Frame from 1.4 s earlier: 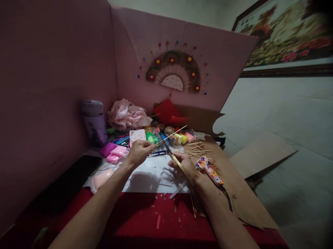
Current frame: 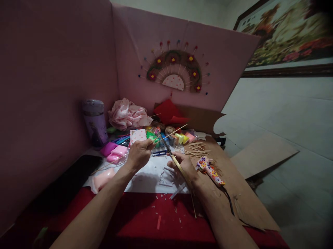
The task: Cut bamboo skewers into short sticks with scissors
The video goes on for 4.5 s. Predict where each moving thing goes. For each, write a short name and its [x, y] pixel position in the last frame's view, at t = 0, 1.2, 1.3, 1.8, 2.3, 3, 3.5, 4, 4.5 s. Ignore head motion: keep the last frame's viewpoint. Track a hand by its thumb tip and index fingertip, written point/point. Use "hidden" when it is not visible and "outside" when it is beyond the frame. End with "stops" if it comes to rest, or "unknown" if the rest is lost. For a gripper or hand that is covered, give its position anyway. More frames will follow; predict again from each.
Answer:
gold-handled scissors: [172, 156] [172, 156] [172, 156] [172, 157] [172, 157] [171, 157] [171, 157] [171, 157] [163, 165]
long bamboo skewer: [167, 136] [167, 136] [167, 135] [167, 135] [168, 135] [167, 135] [167, 135] [164, 133] [145, 111]
left hand: [154, 144]/[149, 152] [154, 144]/[151, 152] [155, 144]/[152, 151] [154, 143]/[151, 152] [155, 144]/[154, 152] [154, 143]/[151, 150] [154, 143]/[154, 150] [152, 141]/[152, 147] [136, 131]/[139, 136]
right hand: [166, 164]/[168, 161] [165, 164]/[167, 161] [165, 164]/[168, 161] [164, 164]/[166, 156] [164, 165]/[167, 161] [163, 164]/[166, 157] [164, 164]/[166, 158] [164, 164]/[166, 157] [166, 174]/[164, 166]

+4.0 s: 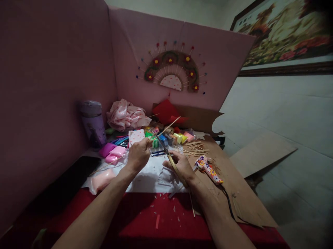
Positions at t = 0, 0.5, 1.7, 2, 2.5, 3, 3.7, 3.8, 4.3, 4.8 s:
gold-handled scissors: [169, 156] [161, 165] [161, 170] stops
long bamboo skewer: [162, 133] [143, 111] [173, 146] [170, 148] [161, 151] [161, 152] [159, 152] [160, 152] [158, 155] [154, 147]
left hand: [150, 142]/[150, 147] [134, 131]/[137, 136] [164, 149]/[159, 154] [164, 150]/[157, 155] [164, 152]/[156, 155] [165, 153]/[156, 155] [164, 154]/[155, 156] [164, 154]/[155, 156] [165, 157]/[154, 162] [161, 149]/[152, 155]
right hand: [162, 163]/[164, 156] [165, 174]/[163, 165] [177, 153]/[174, 143] [175, 152]/[173, 145] [172, 154]/[169, 148] [171, 155]/[169, 150] [169, 155]/[168, 152] [169, 154]/[168, 152] [170, 157]/[169, 160] [180, 148]/[178, 150]

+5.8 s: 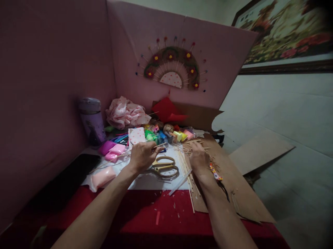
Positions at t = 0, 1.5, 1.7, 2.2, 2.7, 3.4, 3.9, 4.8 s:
long bamboo skewer: [155, 147] [139, 146] stops
short bamboo stick: [189, 147] [174, 146] [171, 146] [171, 146] [171, 147] [171, 145] [169, 149] [169, 144]
left hand: [163, 148]/[154, 153] [164, 151]/[163, 155] [163, 151]/[163, 154] [164, 151]/[163, 155] [164, 151]/[163, 155] [164, 151]/[164, 155] [167, 151]/[166, 161] [165, 150]/[163, 157]
right hand: [192, 150]/[187, 148] [185, 144]/[182, 147] [176, 150]/[175, 153] [177, 154]/[175, 154] [176, 154]/[173, 153] [177, 147]/[174, 147] [175, 147]/[172, 152] [189, 142]/[187, 147]

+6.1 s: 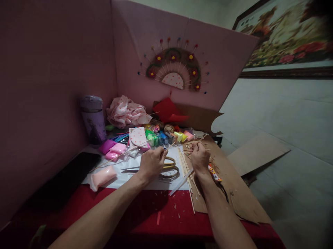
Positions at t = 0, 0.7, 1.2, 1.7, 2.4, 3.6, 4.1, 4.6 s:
short bamboo stick: [170, 145] [170, 147] [171, 148] [172, 149] [174, 154] [175, 156] [166, 146] [167, 148]
left hand: [167, 151]/[164, 157] [167, 151]/[165, 157] [168, 152]/[165, 157] [169, 154]/[166, 159] [170, 158]/[166, 162] [171, 162]/[169, 165] [160, 143]/[161, 144] [165, 147]/[167, 148]
right hand: [194, 143]/[190, 146] [192, 144]/[189, 147] [190, 144]/[186, 148] [190, 144]/[186, 147] [189, 144]/[185, 146] [179, 148]/[176, 150] [178, 147]/[176, 148] [169, 155]/[165, 157]

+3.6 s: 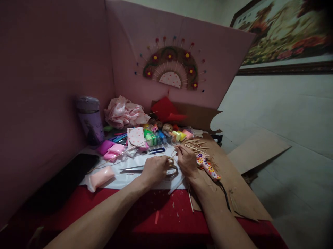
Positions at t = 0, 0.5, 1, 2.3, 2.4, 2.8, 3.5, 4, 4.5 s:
long bamboo skewer: [138, 145] [138, 145] [138, 145] hidden hidden [140, 144] [138, 132] [145, 133] [162, 125]
short bamboo stick: [173, 155] [163, 145] [164, 148] hidden hidden hidden hidden hidden hidden
left hand: [169, 162]/[167, 164] [157, 142]/[158, 144] [162, 146]/[164, 148] [146, 137]/[146, 139] [141, 139]/[142, 140] [135, 145]/[136, 145] [141, 133]/[144, 134] [153, 134]/[153, 139] [163, 143]/[164, 149]
right hand: [177, 147]/[175, 150] [175, 146]/[174, 147] [166, 154]/[163, 157] [176, 155]/[178, 159] [175, 154]/[177, 158] [173, 152]/[174, 156] [172, 153]/[173, 156] [165, 158]/[162, 158] [165, 160]/[163, 159]

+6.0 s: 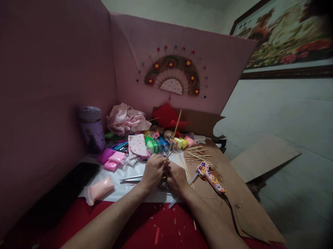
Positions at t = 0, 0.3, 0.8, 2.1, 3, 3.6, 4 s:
gold-handled scissors: [160, 181] [160, 181] [160, 181] [156, 182] [181, 155] [179, 159] [180, 163]
long bamboo skewer: [174, 135] [174, 133] [174, 137] [153, 126] [156, 135] [170, 134] [175, 140]
left hand: [170, 160]/[170, 165] [168, 159]/[166, 169] [168, 159]/[171, 160] [157, 151]/[158, 152] [159, 154]/[158, 157] [157, 151]/[156, 158] [160, 152]/[156, 162]
right hand: [165, 167]/[161, 166] [166, 167]/[162, 169] [165, 168]/[162, 170] [164, 181]/[157, 174] [175, 159]/[180, 151] [172, 169]/[176, 157] [172, 169]/[175, 158]

